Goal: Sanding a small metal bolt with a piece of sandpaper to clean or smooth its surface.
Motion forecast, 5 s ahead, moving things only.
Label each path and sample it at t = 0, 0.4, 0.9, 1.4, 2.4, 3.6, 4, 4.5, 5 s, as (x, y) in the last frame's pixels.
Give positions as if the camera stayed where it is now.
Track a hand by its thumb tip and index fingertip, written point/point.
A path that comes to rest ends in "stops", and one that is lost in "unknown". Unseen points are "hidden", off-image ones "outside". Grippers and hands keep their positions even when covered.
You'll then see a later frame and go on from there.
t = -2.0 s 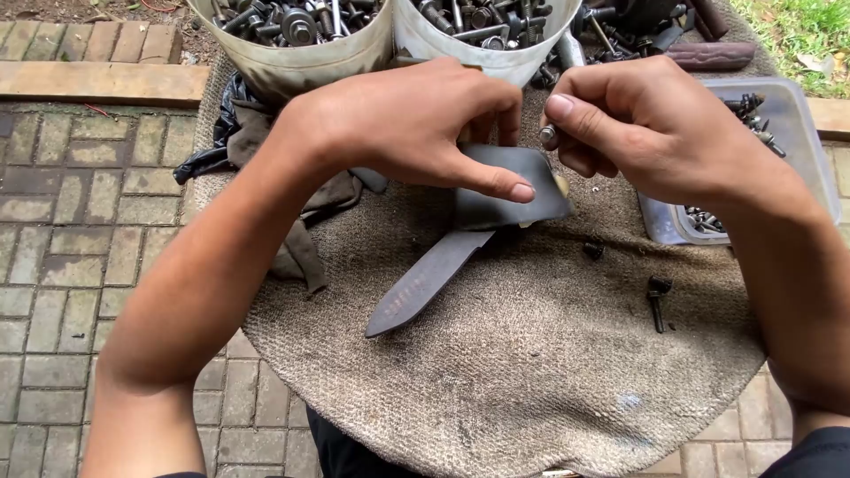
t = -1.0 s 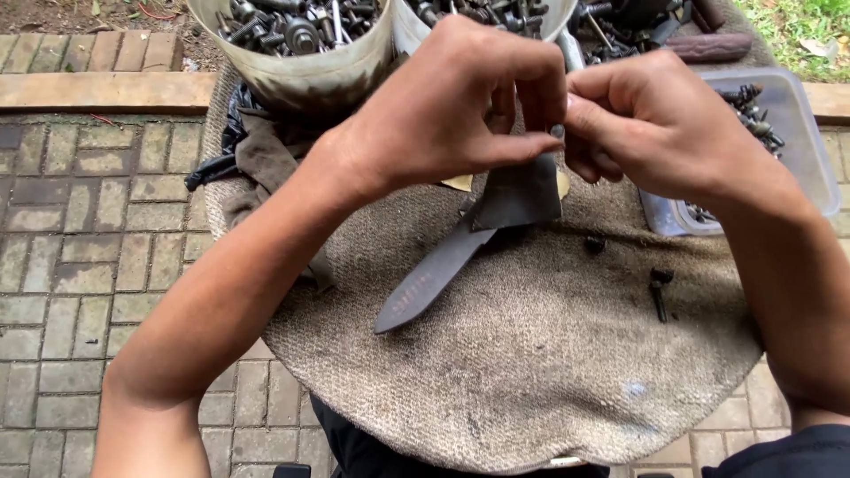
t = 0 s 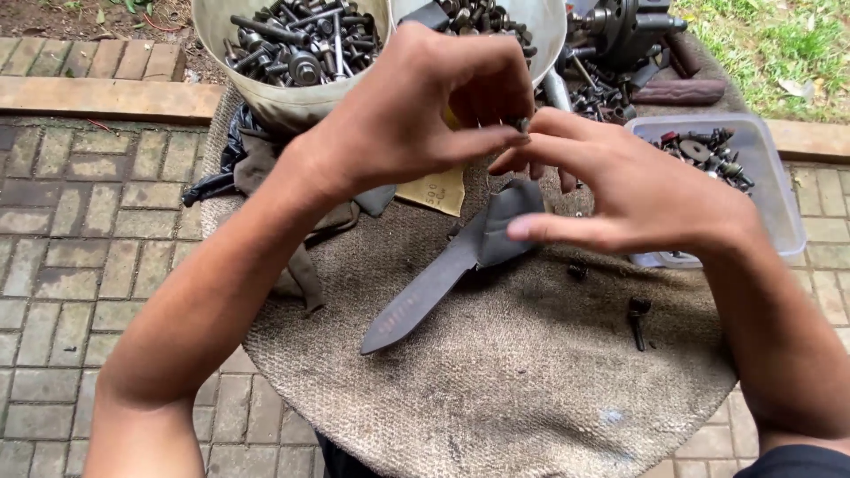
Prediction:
small metal hex bolt: (522, 125) (525, 105) (525, 71) (538, 104) (536, 134) (539, 156) (538, 161) stops
folded grey sandpaper with yellow backing: (507, 223) (531, 210) (620, 90) (591, 102) (591, 136) (579, 170) (591, 156) (629, 134) (594, 147)
left hand: (523, 135)/(520, 116) (523, 119)/(525, 101) (535, 96)/(516, 86) (548, 122)/(532, 109) (539, 140)/(519, 140) (547, 160)/(514, 155) (544, 159)/(519, 159) (546, 160)/(525, 154) (536, 145)/(494, 158)
right hand: (514, 236)/(494, 181) (527, 235)/(536, 187) (583, 99)/(651, 32) (567, 126)/(641, 112) (552, 173)/(554, 159) (541, 209)/(532, 198) (545, 203)/(541, 184) (591, 171)/(580, 149) (542, 200)/(546, 184)

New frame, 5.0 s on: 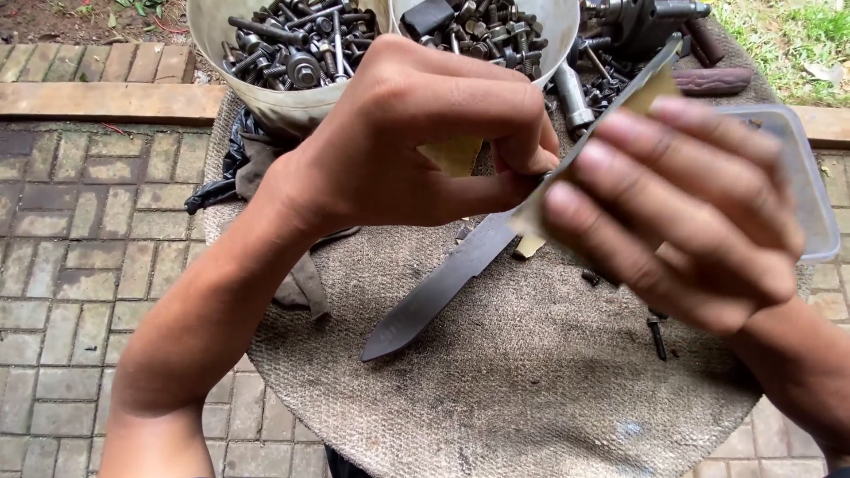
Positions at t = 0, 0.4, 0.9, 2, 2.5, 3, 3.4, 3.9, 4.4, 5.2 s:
folded grey sandpaper with yellow backing: (608, 157) (582, 192) (585, 189) (601, 166) (650, 114) (642, 152) (632, 166) (590, 182) stops
left hand: (545, 154)/(498, 171) (538, 155)/(486, 162) (544, 157)/(502, 165) (547, 154)/(496, 163) (552, 154)/(494, 156) (564, 160)/(498, 161) (565, 160)/(518, 164) (548, 152)/(513, 164) (544, 153)/(511, 162) (558, 164)/(519, 164)
right hand: (552, 211)/(556, 195) (534, 226)/(516, 228) (535, 213)/(518, 221) (528, 199)/(532, 197) (576, 163)/(588, 132) (604, 235)/(597, 173) (591, 192)/(581, 199) (548, 216)/(524, 218) (530, 213)/(517, 214) (526, 223)/(528, 221)

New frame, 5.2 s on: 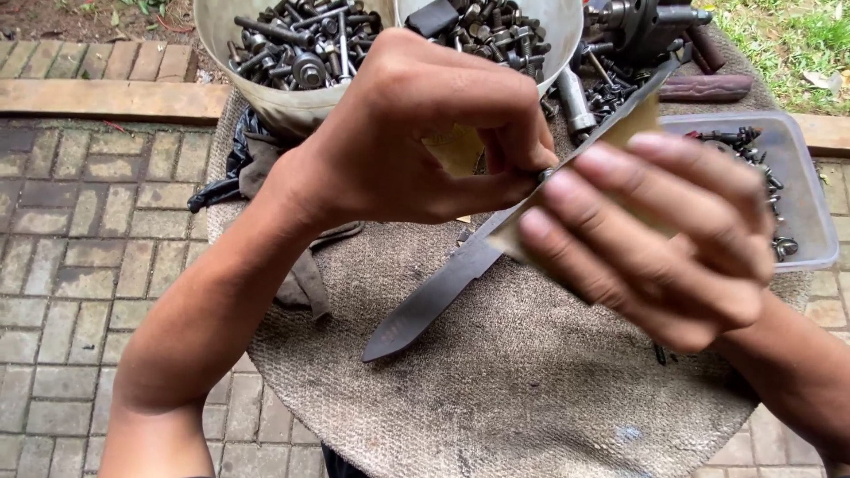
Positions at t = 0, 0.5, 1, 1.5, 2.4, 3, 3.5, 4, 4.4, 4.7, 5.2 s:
folded grey sandpaper with yellow backing: (594, 186) (597, 183) (612, 167) (613, 165) (686, 126) (628, 154) (679, 124) (606, 169) (593, 177) (587, 189) (588, 187)
left hand: (560, 167)/(522, 166) (557, 171)/(515, 170) (550, 162)/(504, 167) (553, 161)/(512, 170) (570, 178)/(519, 172) (556, 167)/(528, 165) (567, 175)/(522, 170) (561, 168)/(526, 166) (553, 172)/(516, 166) (551, 167)/(517, 167) (555, 172)/(521, 171)
right hand: (528, 225)/(530, 223) (542, 216)/(536, 209) (546, 202)/(546, 197) (560, 202)/(553, 193) (631, 244)/(623, 155) (563, 182)/(562, 183) (611, 223)/(599, 149) (535, 198)/(535, 201) (538, 208)/(526, 211) (542, 214)/(515, 223) (536, 223)/(514, 231)

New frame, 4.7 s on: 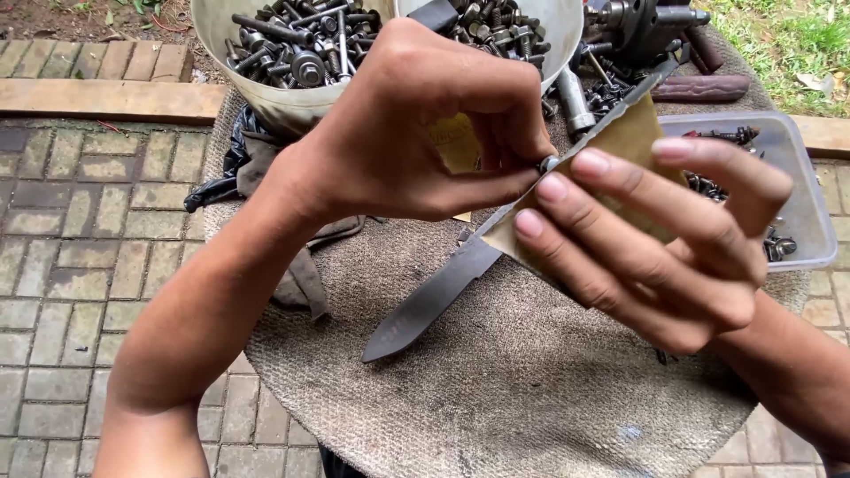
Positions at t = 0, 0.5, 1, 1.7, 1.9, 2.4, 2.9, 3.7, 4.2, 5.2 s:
folded grey sandpaper with yellow backing: (591, 189) (593, 187) (698, 142) (601, 171) (592, 188) (592, 184) (595, 186) (650, 158) (616, 157) (622, 128)
left hand: (555, 166)/(522, 166) (560, 171)/(526, 170) (572, 178)/(529, 168) (562, 171)/(528, 166) (558, 165)/(524, 168) (560, 160)/(519, 161) (559, 163)/(522, 164) (563, 167)/(525, 160) (571, 167)/(527, 168) (561, 163)/(544, 159)
right hand: (546, 213)/(519, 222) (540, 223)/(518, 231) (646, 245)/(651, 168) (553, 205)/(533, 215) (552, 208)/(526, 216) (553, 211)/(531, 215) (551, 207)/(530, 222) (613, 244)/(599, 181) (567, 184)/(556, 185) (588, 183)/(566, 146)

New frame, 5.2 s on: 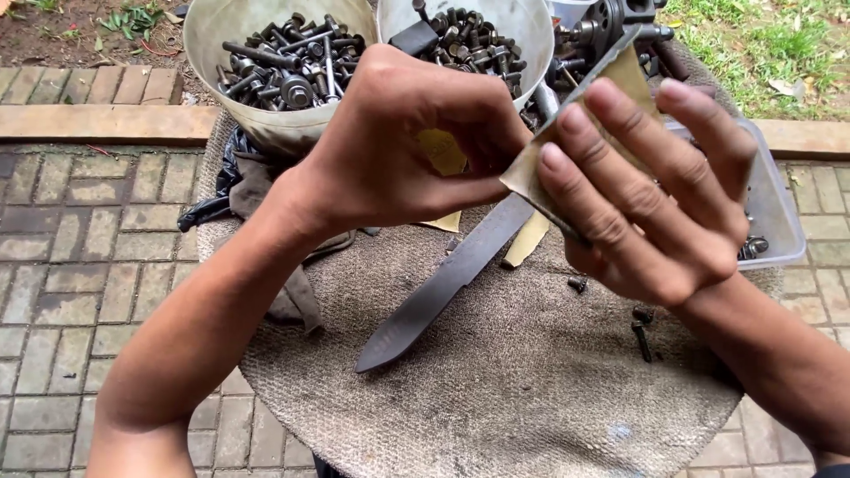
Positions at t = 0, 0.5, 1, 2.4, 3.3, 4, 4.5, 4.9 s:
folded grey sandpaper with yellow backing: (587, 139) (597, 139) (596, 139) (569, 175) (605, 152) (629, 143) (599, 150) (582, 170)
left hand: (535, 173)/(518, 170) (536, 155)/(550, 140) (549, 151)/(542, 145) (548, 165)/(538, 163) (546, 163)/(539, 157) (556, 170)/(542, 158) (550, 169)/(536, 157) (547, 164)/(537, 158)
right hand: (560, 191)/(539, 157) (564, 185)/(536, 152) (574, 196)/(543, 157) (523, 218)/(508, 210) (571, 259)/(555, 167) (594, 246)/(587, 174) (571, 265)/(551, 178) (534, 211)/(526, 203)

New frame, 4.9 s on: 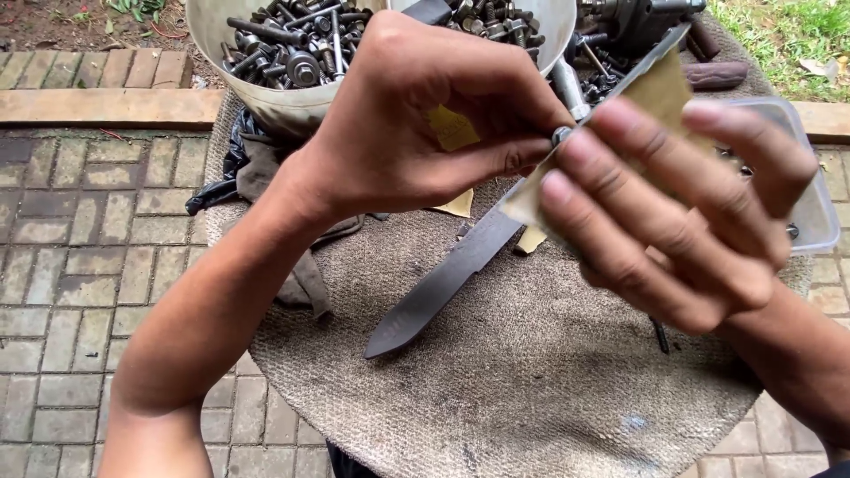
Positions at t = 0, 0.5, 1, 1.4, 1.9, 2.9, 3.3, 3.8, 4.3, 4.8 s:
folded grey sandpaper with yellow backing: (607, 149) (597, 157) (592, 164) (672, 112) (594, 159) (627, 123) (694, 118) (582, 179) (595, 152) (616, 132)
left hand: (569, 142)/(557, 136) (569, 143)/(558, 140) (568, 146)/(562, 140) (572, 151)/(559, 131) (572, 145)/(550, 145) (559, 135)/(555, 139) (583, 159)/(563, 145) (567, 143)/(547, 144) stops
right hand: (552, 194)/(544, 185) (546, 203)/(532, 197) (553, 208)/(523, 209) (640, 195)/(635, 117) (555, 204)/(529, 206) (585, 185)/(565, 163) (672, 194)/(675, 111) (530, 239)/(506, 227) (551, 219)/(534, 204) (579, 206)/(553, 178)

